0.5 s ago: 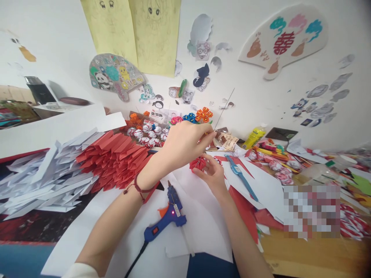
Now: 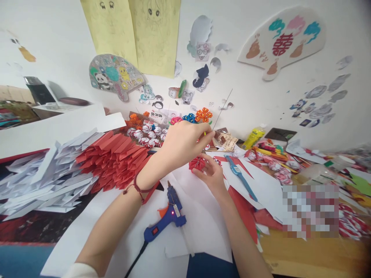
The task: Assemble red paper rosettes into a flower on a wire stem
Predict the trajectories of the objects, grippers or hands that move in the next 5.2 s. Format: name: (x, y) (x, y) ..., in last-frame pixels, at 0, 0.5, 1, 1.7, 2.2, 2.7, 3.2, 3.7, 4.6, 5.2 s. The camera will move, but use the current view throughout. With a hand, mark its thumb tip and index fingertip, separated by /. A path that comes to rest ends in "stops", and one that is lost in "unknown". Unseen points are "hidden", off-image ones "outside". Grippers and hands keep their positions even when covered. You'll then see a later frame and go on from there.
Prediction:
red and white paper flower: (197, 164) (197, 164) (198, 164) (199, 164) (200, 164) (200, 165) (200, 165) (200, 163) (204, 161) (191, 170)
thin wire stem: (217, 122) (216, 124) (215, 123) (219, 124) (219, 124) (219, 124) (221, 125) (217, 124) (221, 129) (221, 124)
left hand: (212, 133)/(207, 142) (215, 135)/(209, 141) (215, 135)/(208, 144) (218, 137)/(210, 145) (216, 137)/(209, 145) (216, 137)/(209, 146) (217, 140)/(211, 143) (217, 139)/(209, 137) (193, 129)/(195, 137) (194, 131)/(193, 136)
right hand: (193, 170)/(197, 156) (193, 169)/(198, 155) (194, 168)/(199, 155) (194, 168)/(200, 155) (195, 167)/(202, 154) (195, 167)/(201, 155) (195, 167)/(201, 155) (196, 165)/(201, 155) (199, 162)/(205, 153) (188, 176)/(191, 161)

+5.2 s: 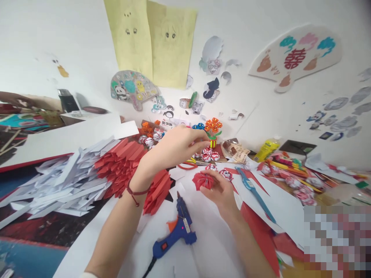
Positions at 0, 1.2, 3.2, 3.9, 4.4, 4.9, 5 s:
red and white paper flower: (203, 181) (193, 215) hidden (194, 197) (210, 179) stops
thin wire stem: (235, 136) (247, 199) hidden hidden (223, 133) (216, 131) (218, 131)
left hand: (208, 143)/(207, 147) (211, 140)/(205, 150) (211, 143)/(203, 152) (213, 145)/(201, 155) (205, 154)/(209, 156) (218, 157)/(215, 161) (218, 157)/(215, 163)
right hand: (200, 187)/(203, 172) (205, 224)/(190, 207) unknown

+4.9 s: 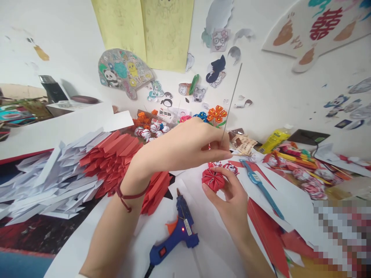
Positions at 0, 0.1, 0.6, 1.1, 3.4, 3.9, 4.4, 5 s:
red and white paper flower: (213, 179) (213, 180) (215, 179) (216, 182) hidden hidden hidden (225, 182)
thin wire stem: (227, 120) (230, 119) (234, 116) (242, 115) hidden (307, 201) (270, 83) (295, 111)
left hand: (229, 155)/(224, 160) (230, 155)/(224, 162) (232, 155)/(227, 162) (240, 149)/(235, 154) unknown
right hand: (205, 183)/(213, 170) (205, 184)/(213, 170) (207, 184)/(219, 167) (225, 184)/(213, 170) unknown

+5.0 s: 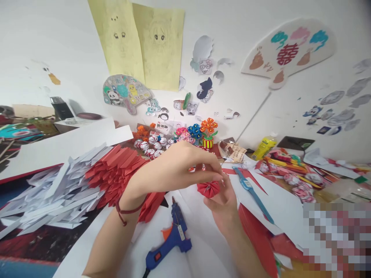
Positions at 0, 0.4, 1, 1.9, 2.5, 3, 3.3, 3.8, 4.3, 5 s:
red and white paper flower: (209, 188) (218, 185) (224, 198) (219, 207) (211, 194) (210, 195) (209, 195) (211, 195) (210, 194) (209, 186)
thin wire stem: (242, 134) (221, 159) (179, 210) (222, 146) (237, 123) (225, 112) (225, 113) (223, 110) (219, 105) hidden
left hand: (223, 179)/(222, 180) (227, 188)/(229, 178) (212, 221)/(232, 223) (217, 255)/(237, 249) (205, 200)/(211, 178) (205, 202)/(209, 188) (206, 204)/(209, 188) (204, 203)/(206, 190) (199, 200)/(210, 194) (187, 187)/(189, 182)
right hand: (205, 198)/(216, 176) (208, 195)/(222, 176) (214, 206)/(227, 195) (211, 211)/(224, 199) (210, 204)/(214, 180) (209, 207)/(212, 180) (210, 208)/(212, 181) (210, 207)/(211, 181) (208, 206)/(210, 181) (203, 196)/(213, 175)

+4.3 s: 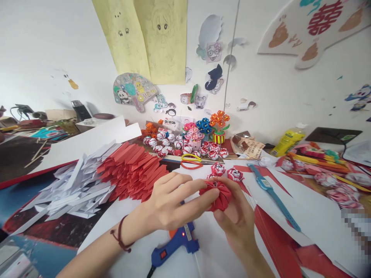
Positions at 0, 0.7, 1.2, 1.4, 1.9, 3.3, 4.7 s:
red and white paper flower: (216, 195) (216, 185) (221, 182) (228, 187) (197, 120) (229, 114) (224, 124)
thin wire stem: (227, 89) hidden hidden hidden hidden (226, 158) hidden
left hand: (203, 200)/(216, 195) (189, 185)/(191, 180) outside/(234, 267) (220, 217)/(211, 173) (202, 116)/(200, 106) (224, 143)/(225, 142) (224, 143)/(217, 106)
right hand: (213, 208)/(217, 180) (208, 195)/(221, 172) (217, 194)/(225, 169) (231, 189)/(221, 165) (228, 138)/(226, 108) (220, 155)/(217, 154) (226, 143)/(235, 94)

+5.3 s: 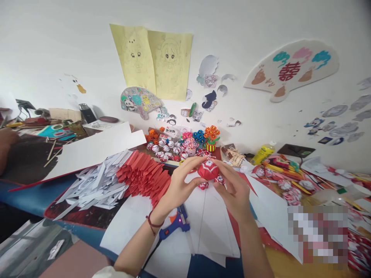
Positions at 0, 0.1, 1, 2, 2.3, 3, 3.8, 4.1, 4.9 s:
red and white paper flower: (209, 171) (209, 172) (210, 177) (205, 181) (204, 181) (206, 180) (203, 180) (209, 173) (208, 177)
thin wire stem: (202, 216) (203, 216) hidden hidden hidden hidden hidden (212, 208) (220, 217)
left hand: (208, 180)/(208, 157) (209, 184)/(209, 160) (207, 189)/(204, 166) (201, 192)/(204, 170) (199, 191)/(202, 169) (198, 187)/(200, 170) (200, 189)/(199, 172) (206, 184)/(202, 167) (206, 185)/(199, 172)
right hand: (213, 180)/(214, 161) (218, 177)/(215, 162) (212, 186)/(223, 165) (207, 186)/(209, 171) (205, 187)/(208, 171) (206, 189)/(213, 170) (206, 185)/(206, 172) (216, 175)/(213, 164) (217, 178)/(218, 173)

